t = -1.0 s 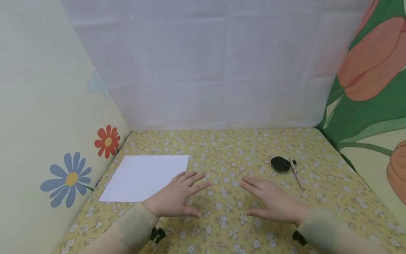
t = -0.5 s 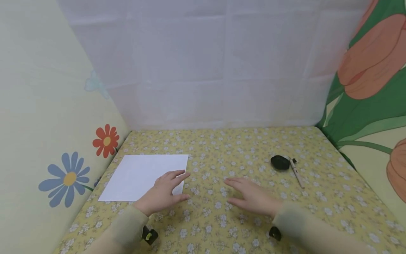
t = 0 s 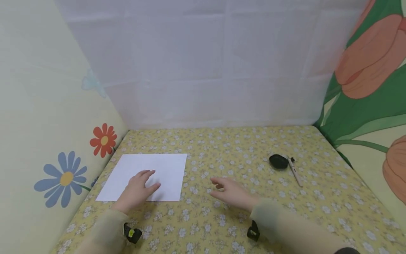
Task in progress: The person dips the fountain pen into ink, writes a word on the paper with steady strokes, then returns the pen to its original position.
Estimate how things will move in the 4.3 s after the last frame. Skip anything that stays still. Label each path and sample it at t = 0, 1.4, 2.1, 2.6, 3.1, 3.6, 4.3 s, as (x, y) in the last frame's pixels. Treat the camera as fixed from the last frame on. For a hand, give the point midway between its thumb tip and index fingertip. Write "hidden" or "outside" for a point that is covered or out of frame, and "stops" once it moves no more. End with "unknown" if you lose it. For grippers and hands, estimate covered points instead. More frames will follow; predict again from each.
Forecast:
white sheet of paper: (146, 176) (150, 176) (163, 177) (177, 175) (195, 175) (213, 176) (226, 178)
left hand: (151, 177) (110, 181) (122, 182) (136, 181) (153, 182) (171, 181) (184, 183)
right hand: (202, 185) (173, 183) (185, 186) (202, 187) (221, 187) (240, 189) (254, 192)

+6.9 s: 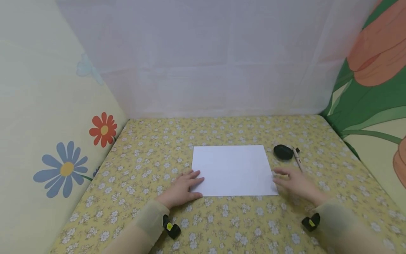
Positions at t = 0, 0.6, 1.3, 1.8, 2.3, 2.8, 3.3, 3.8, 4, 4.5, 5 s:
right hand: (266, 174) (296, 159) (296, 159) (294, 161) (291, 162) (293, 161) (293, 157) (290, 155) (288, 156) (286, 157) (285, 158)

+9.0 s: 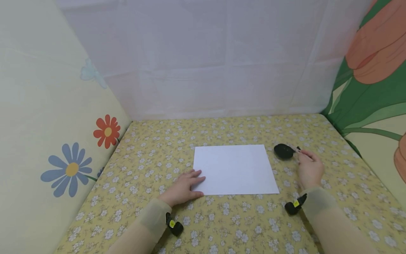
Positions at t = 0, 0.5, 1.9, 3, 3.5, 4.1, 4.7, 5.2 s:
pale pink fountain pen: (301, 153) (300, 153) (284, 151) (249, 155) (240, 160) (235, 162) stops
right hand: (293, 150) (293, 150) (274, 147) (241, 155) (233, 158) (227, 161) stops

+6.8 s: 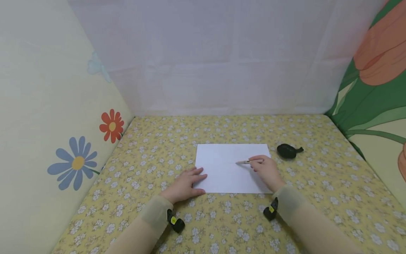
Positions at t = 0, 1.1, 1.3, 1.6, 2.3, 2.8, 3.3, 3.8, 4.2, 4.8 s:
pale pink fountain pen: (249, 162) (253, 162) (252, 162) (250, 160) (243, 158) (241, 157) (241, 158) (241, 160) (241, 162) (241, 166)
right hand: (243, 161) (246, 161) (245, 160) (242, 158) (235, 157) (234, 157) (233, 158) (234, 160) (234, 162) (234, 165)

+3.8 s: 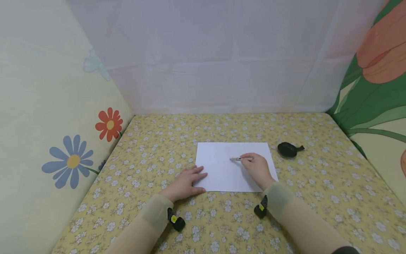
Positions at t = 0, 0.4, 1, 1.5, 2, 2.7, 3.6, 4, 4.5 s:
pale pink fountain pen: (242, 159) (241, 161) (241, 165) (240, 166) (239, 169) (238, 172) (246, 160) stops
right hand: (234, 158) (234, 160) (234, 164) (233, 166) (232, 169) (231, 172) (238, 159) stops

